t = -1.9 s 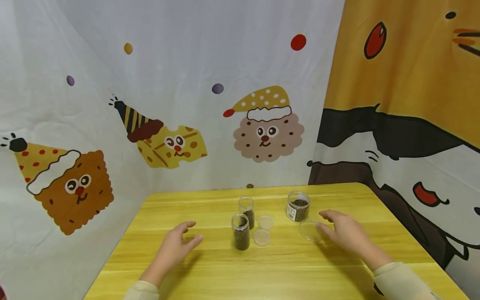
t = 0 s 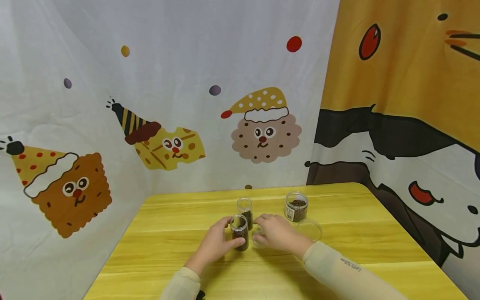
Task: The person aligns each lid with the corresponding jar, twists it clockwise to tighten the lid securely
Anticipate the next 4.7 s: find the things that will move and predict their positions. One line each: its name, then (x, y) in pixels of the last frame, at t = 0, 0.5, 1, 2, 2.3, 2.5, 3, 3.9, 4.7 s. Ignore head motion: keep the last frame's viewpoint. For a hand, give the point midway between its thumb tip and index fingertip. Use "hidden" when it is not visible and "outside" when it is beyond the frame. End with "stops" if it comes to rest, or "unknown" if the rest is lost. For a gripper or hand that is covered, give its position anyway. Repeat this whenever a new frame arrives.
small clear plastic lid: (258, 239) (258, 239) (255, 238) (259, 235) (260, 236) (262, 236) (267, 219) (257, 224) (264, 222)
left hand: (240, 229) (243, 231) (243, 230) (244, 232) (245, 233) (246, 235) (242, 232) (249, 237) (253, 232)
right hand: (256, 231) (252, 236) (252, 242) (257, 242) (258, 242) (259, 238) (266, 216) (254, 223) (257, 222)

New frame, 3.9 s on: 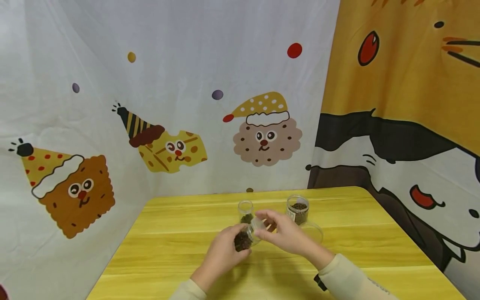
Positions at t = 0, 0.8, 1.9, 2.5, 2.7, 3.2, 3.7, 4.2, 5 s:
tall clear jar of dark grains: (245, 238) (249, 231) (251, 222) stops
small clear plastic lid: (258, 225) (264, 224) (266, 214) (266, 212) (266, 212) (266, 212) (265, 213) (265, 215) (265, 219)
left hand: (250, 239) (254, 234) (256, 223) (254, 222) (254, 222) (255, 221) (255, 222) (253, 223) (254, 226)
right hand: (255, 224) (258, 223) (260, 214) (261, 213) (260, 214) (260, 214) (260, 214) (261, 214) (263, 221)

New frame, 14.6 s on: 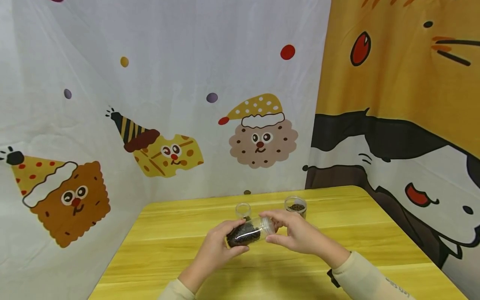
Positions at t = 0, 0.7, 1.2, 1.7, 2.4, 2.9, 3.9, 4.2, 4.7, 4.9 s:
small clear plastic lid: (268, 226) (268, 227) (269, 226) (269, 227) (268, 227) (269, 226) (276, 221) (273, 222) (267, 221) (269, 221)
left hand: (249, 236) (248, 236) (250, 237) (251, 238) (251, 240) (252, 238) (260, 236) (258, 234) (251, 232) (251, 232)
right hand: (263, 228) (264, 229) (265, 229) (266, 229) (267, 231) (267, 229) (270, 222) (274, 220) (270, 212) (269, 220)

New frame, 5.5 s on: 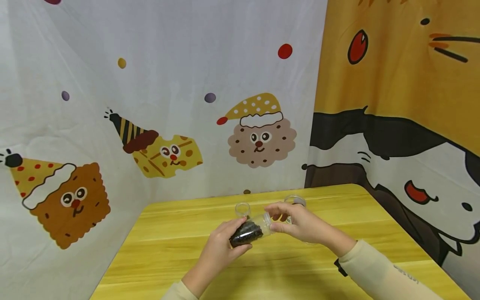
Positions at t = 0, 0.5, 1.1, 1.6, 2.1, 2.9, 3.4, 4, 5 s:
tall clear jar of dark grains: (248, 231) (247, 231) (247, 232) (248, 233) (247, 233) (248, 238) (248, 239) (249, 242) (222, 238)
small clear plastic lid: (269, 222) (268, 223) (268, 224) (269, 226) (267, 226) (266, 230) (264, 233) (263, 236) (222, 226)
left hand: (250, 234) (250, 234) (249, 236) (250, 237) (249, 237) (250, 240) (254, 240) (253, 244) (225, 239)
right hand: (268, 219) (267, 224) (266, 226) (266, 225) (266, 229) (262, 232) (261, 235) (259, 237) (268, 234)

